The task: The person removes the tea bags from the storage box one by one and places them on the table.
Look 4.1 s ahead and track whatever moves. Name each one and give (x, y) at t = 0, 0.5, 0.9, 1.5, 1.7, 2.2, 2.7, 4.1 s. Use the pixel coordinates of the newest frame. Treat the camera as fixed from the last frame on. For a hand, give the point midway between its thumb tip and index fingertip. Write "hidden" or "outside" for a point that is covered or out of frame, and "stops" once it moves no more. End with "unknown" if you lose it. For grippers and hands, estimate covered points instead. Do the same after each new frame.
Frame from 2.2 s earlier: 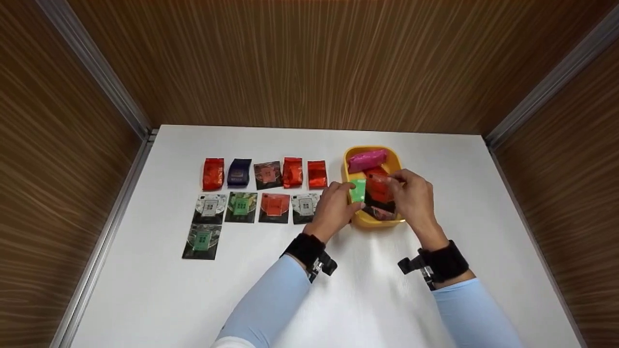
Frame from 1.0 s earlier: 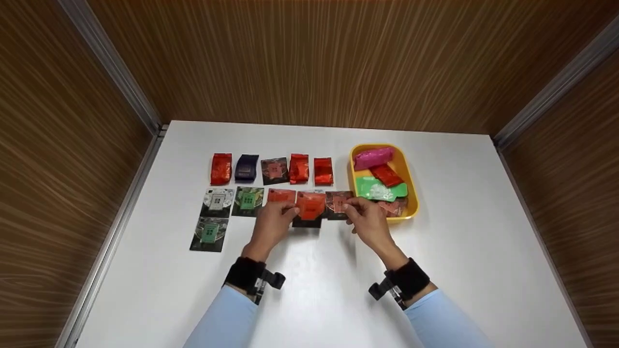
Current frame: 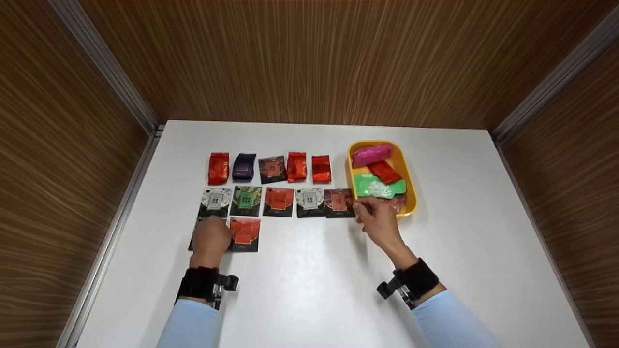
brownish pink square tea bag: (397, 204) (397, 204) (397, 204) (397, 204) (385, 205) (376, 203) (371, 200) (372, 188)
left hand: (230, 232) (226, 230) (229, 229) (304, 206) (336, 200) (373, 200) (372, 203) (370, 183)
right hand: (359, 203) (361, 202) (364, 202) (391, 191) (402, 192) (389, 198) (386, 189) (381, 183)

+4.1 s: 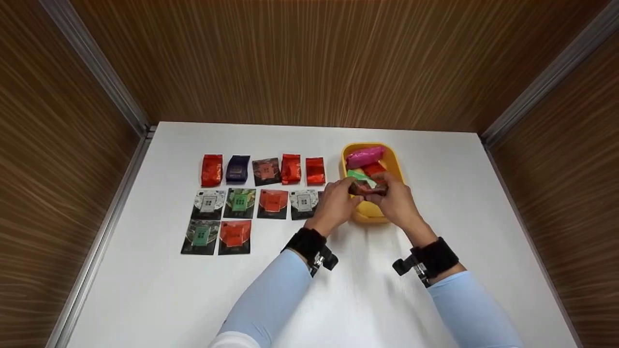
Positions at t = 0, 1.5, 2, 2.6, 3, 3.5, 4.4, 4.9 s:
brownish pink square tea bag: (368, 189) (267, 241) (268, 237) stops
bright green tea pouch: (362, 177) (362, 177) (362, 177) (362, 177) (362, 177) (368, 178) (359, 173) (347, 177)
left hand: (364, 185) (261, 238) (256, 229) (275, 220) (330, 203) (363, 191) (360, 188) (339, 179)
right hand: (374, 185) (336, 215) (339, 216) (347, 209) (363, 197) (382, 175) (375, 180) (363, 180)

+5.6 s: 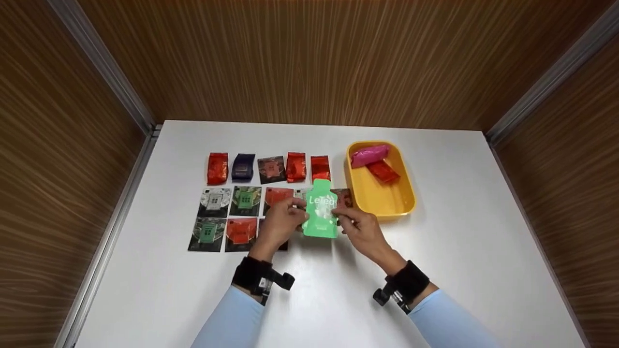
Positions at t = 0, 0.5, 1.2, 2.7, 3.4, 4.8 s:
bright green tea pouch: (320, 210) (308, 242) (306, 242) (311, 257) stops
red foil tea packet: (383, 172) (383, 172) (383, 172) (380, 170) (380, 164) (328, 218)
left hand: (314, 208) (299, 243) (296, 237) (372, 189) (369, 181) (326, 218)
right hand: (341, 212) (325, 240) (327, 238) (385, 177) (392, 165) (341, 217)

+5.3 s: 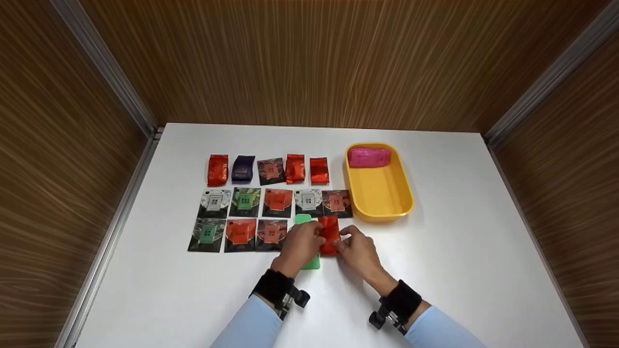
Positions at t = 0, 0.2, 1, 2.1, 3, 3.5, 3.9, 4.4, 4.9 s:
pink foil tea packet: (369, 158) (369, 158) (369, 158) (362, 156) (368, 159) (345, 181) (343, 191) (353, 233) (355, 238)
left hand: (329, 231) (331, 236) (330, 222) (370, 196) (358, 178) (351, 179) (341, 195) (348, 230) (347, 241)
right hand: (342, 237) (342, 242) (354, 229) (373, 156) (379, 157) (353, 176) (360, 190) (365, 228) (367, 235)

